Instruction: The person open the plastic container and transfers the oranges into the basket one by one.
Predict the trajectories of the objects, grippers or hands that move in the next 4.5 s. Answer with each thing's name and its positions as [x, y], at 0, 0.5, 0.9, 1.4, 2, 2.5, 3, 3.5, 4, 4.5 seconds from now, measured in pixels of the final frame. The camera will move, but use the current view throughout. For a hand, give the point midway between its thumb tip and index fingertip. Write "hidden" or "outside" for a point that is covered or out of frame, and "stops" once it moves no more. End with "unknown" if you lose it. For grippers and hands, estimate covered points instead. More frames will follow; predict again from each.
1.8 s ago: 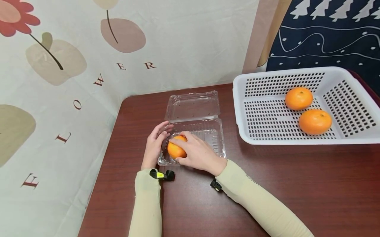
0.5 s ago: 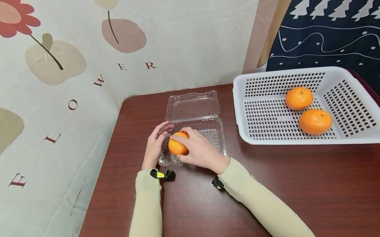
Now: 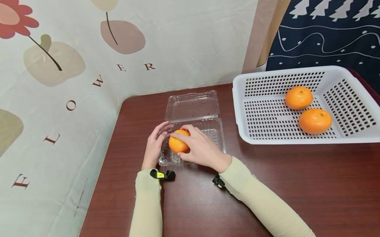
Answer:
orange: [180, 142] [181, 140] [182, 138] [183, 135] [183, 134] [186, 130] [192, 126] [198, 121] [202, 118] [208, 114]
right hand: [170, 145] [171, 143] [172, 142] [173, 140] [174, 137] [177, 133] [182, 129] [188, 123] [192, 119] [198, 115]

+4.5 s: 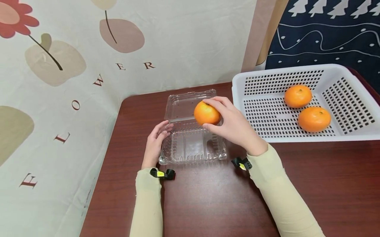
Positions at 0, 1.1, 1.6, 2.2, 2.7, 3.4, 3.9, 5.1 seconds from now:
orange: [207, 113] [218, 107] [224, 105] [233, 102] [240, 99] [248, 99] [255, 100] [258, 108]
right hand: [198, 114] [209, 107] [215, 104] [224, 100] [233, 97] [240, 95] [247, 96] [251, 106]

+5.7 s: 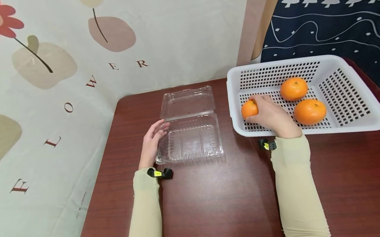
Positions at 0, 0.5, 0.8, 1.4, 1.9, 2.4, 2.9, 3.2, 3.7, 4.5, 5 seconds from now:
right hand: [244, 108] [244, 110] [243, 111] [246, 107] [248, 107] [250, 105] [249, 102] [247, 100] [244, 95] [237, 92] [238, 93]

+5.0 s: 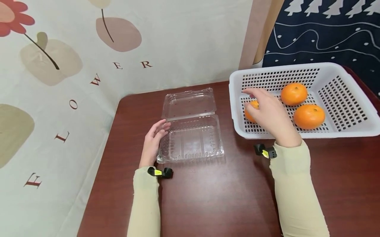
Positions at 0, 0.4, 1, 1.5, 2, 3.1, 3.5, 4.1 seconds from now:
right hand: [241, 96] [248, 93] [262, 84] [269, 79] [251, 89] [218, 106] [202, 116] [205, 117]

